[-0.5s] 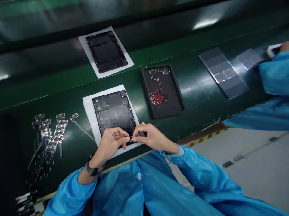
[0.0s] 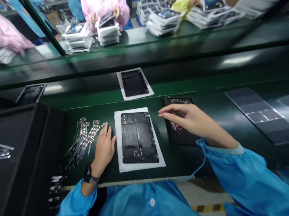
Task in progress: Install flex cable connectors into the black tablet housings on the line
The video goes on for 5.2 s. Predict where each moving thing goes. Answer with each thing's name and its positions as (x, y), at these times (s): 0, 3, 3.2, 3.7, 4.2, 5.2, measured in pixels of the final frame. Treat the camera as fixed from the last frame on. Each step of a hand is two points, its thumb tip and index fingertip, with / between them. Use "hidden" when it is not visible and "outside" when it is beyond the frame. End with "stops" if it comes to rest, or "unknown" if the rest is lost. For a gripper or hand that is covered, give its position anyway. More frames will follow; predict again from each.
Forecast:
flex cable with connector board: (104, 125) (104, 125) (102, 126) (100, 130) (134, 138) (136, 141)
left hand: (115, 136)/(114, 128) (96, 135)/(97, 132) (100, 128)/(100, 126) (105, 132)/(99, 132) (134, 137)/(133, 136) (135, 138)/(136, 139)
right hand: (161, 114)/(158, 114) (183, 123)/(181, 122) (185, 121)/(185, 121) (175, 119)/(174, 120) (141, 136)/(141, 138) (138, 140)/(139, 143)

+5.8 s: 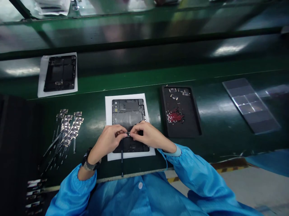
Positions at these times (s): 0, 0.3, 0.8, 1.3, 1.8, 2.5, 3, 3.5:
flex cable with connector board: (128, 134) (128, 136) (129, 139) (111, 125) (117, 125) (136, 137) (138, 140) (138, 141)
left hand: (126, 133)/(128, 135) (127, 135)/(127, 136) (128, 137)/(129, 139) (113, 125)/(110, 123) (120, 125)/(118, 116) (137, 139)/(136, 137) (138, 141)/(137, 139) (138, 141)/(137, 140)
right hand: (130, 134)/(131, 139) (130, 136)/(131, 140) (131, 139)/(132, 143) (141, 133)/(144, 135) (142, 141)/(141, 143) (139, 140)/(140, 144) stops

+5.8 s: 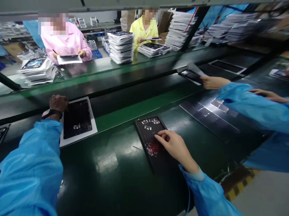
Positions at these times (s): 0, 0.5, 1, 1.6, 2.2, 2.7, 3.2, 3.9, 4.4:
black tablet housing on white sheet: (77, 119) (48, 140) stops
flex cable with connector board: (77, 127) (45, 151) stops
flex cable with connector board: hidden hidden hidden (37, 178) (8, 212) (112, 178) (114, 179) (115, 181) (115, 183)
left hand: (69, 101)/(68, 101) (45, 174)/(48, 170) (56, 180)/(54, 177) (39, 177)/(36, 177) (4, 211)/outside (109, 179)/(108, 179) (111, 181)/(110, 181) (112, 181)/(111, 184) (113, 182)/(112, 185)
right hand: (155, 133)/(157, 135) (152, 134)/(154, 134) (148, 136)/(150, 135) (117, 164)/(120, 164) (116, 170)/(118, 174) (115, 176)/(117, 179) (116, 182)/(117, 185) (118, 181)/(118, 187) (117, 183)/(118, 188)

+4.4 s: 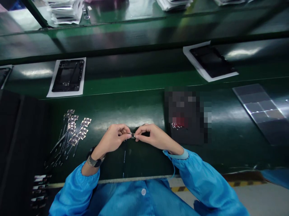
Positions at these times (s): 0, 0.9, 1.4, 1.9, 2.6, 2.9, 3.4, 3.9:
flex cable with connector board: (132, 136) (111, 128) (103, 126) stops
flex cable with connector board: hidden hidden hidden hidden (83, 118) (75, 109) (42, 110) (128, 136)
left hand: (132, 135)/(131, 136) (113, 127)/(112, 128) (75, 124)/(74, 124) (81, 123)/(81, 119) (83, 118)/(81, 116) (75, 111)/(70, 108) (42, 109)/(38, 103) (126, 132)/(126, 132)
right hand: (135, 136)/(135, 140) (151, 125)/(147, 124) (178, 112)/(178, 113) unknown

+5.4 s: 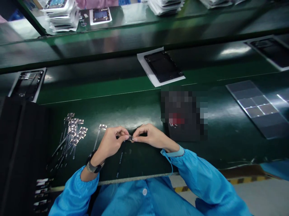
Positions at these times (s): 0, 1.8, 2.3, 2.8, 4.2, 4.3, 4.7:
black tablet housing on white sheet: (163, 66) hidden (130, 102) (132, 125) stops
flex cable with connector board: (130, 139) (102, 133) (76, 135) (69, 152) (105, 138) (105, 138) (112, 141)
left hand: (129, 135)/(129, 137) (105, 133)/(101, 133) (76, 133)/(73, 131) (77, 153)/(72, 150) (106, 139)/(102, 136) (106, 139)/(103, 136) (115, 138)/(113, 135)

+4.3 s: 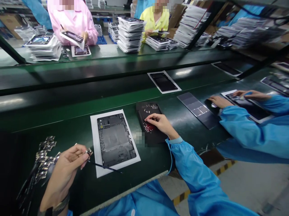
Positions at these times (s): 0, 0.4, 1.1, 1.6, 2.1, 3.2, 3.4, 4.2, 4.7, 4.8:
flex cable with connector board: (90, 153) (96, 155) (114, 151) (116, 153) (116, 154) (103, 145) (94, 139) (119, 148) (123, 149) (123, 149)
left hand: (90, 153)/(87, 153) (99, 151)/(97, 150) (112, 149)/(113, 150) (114, 152)/(116, 154) (115, 153)/(116, 155) (104, 145)/(102, 145) (96, 140)/(93, 137) (119, 149)/(116, 147) (123, 150)/(121, 148) (123, 150)/(120, 148)
right hand: (146, 120)/(146, 120) (155, 116)/(158, 115) (115, 152)/(117, 153) (118, 156)/(119, 157) (118, 157)/(119, 158) (129, 140)/(130, 142) (132, 149)/(133, 149) (124, 148)/(124, 152) (124, 151)/(125, 154) (124, 151)/(124, 154)

